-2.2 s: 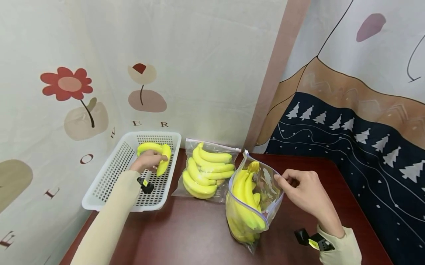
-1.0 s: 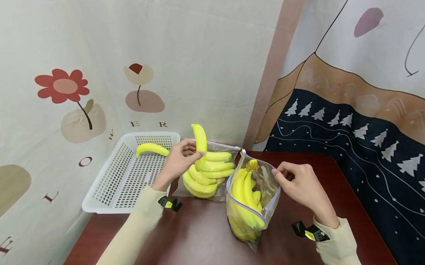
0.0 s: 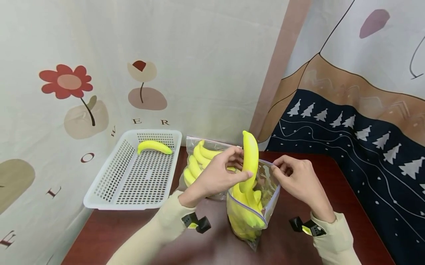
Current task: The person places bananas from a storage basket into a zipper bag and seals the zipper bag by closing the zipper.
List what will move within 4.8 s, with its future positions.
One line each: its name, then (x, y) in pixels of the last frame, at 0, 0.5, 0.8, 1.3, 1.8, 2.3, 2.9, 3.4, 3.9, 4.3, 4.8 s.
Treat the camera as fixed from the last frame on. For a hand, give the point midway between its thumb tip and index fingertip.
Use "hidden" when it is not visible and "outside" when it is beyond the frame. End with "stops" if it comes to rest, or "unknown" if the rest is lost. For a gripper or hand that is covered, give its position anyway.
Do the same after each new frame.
yellow banana: (251, 160) (263, 180) (263, 185) (261, 201) stops
yellow banana with green tip: (155, 146) (155, 146) (155, 146) (155, 146) (155, 146) (155, 146) (155, 146) (161, 148) (160, 150) (158, 154) (158, 157)
left hand: (244, 167) (254, 191) (251, 198) (255, 177) (229, 155) (203, 146) (172, 141) (155, 143) (149, 148) (150, 153) (151, 156)

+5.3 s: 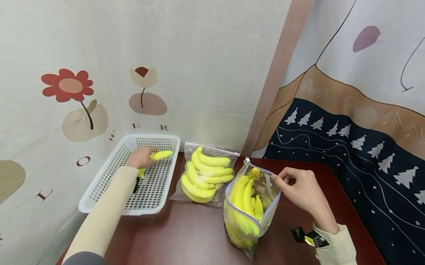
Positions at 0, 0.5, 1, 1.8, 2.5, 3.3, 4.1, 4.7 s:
yellow banana with green tip: (157, 156) (160, 152) (171, 150) (193, 154) (223, 157) (255, 181) (261, 194) (261, 195)
left hand: (151, 156) (155, 149) (168, 146) (190, 149) (220, 149) (251, 173) (250, 182) (234, 156)

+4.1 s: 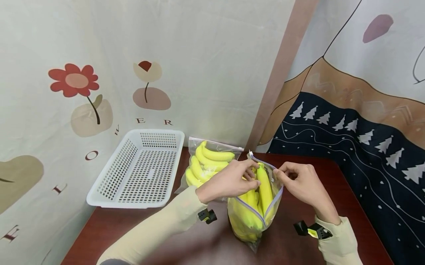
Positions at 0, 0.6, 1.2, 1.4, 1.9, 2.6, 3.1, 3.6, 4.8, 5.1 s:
yellow banana with green tip: (265, 188) (265, 190) (263, 188) (264, 189) (282, 201) (277, 213) (258, 197) (249, 190) (249, 187) (248, 186)
clear bag with purple zipper: (253, 203) (253, 202) (252, 203) (254, 204) (272, 209) (269, 210) (254, 204) (248, 198) stops
left hand: (254, 177) (238, 150) (245, 164) (247, 167) (254, 177) (244, 178) (223, 171) (209, 169) (204, 179) (204, 178)
right hand: (270, 175) (270, 176) (272, 177) (276, 177) (286, 174) (283, 180) (284, 199) (283, 192) (284, 177) (281, 173)

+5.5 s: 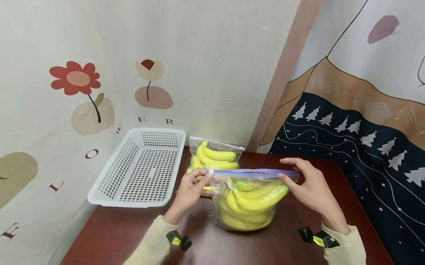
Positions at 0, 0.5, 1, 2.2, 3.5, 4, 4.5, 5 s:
left hand: (206, 178) (205, 178) (204, 177) (206, 179) (215, 174) stops
right hand: (274, 170) (240, 170) (213, 172) (210, 179) (220, 177) (222, 177) (231, 176) (247, 176)

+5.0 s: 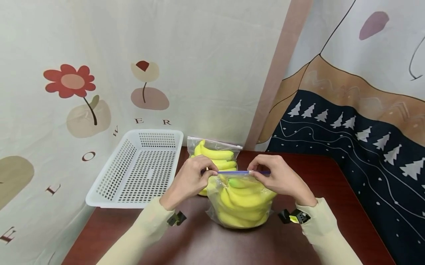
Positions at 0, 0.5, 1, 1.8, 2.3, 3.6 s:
clear bag with purple zipper: (243, 199) (243, 199) (243, 199) (244, 196) (246, 196) (272, 180)
left hand: (210, 173) (210, 173) (210, 173) (209, 167) (209, 187) (246, 178)
right hand: (244, 175) (259, 175) (275, 176) (263, 190) (254, 195) (283, 182)

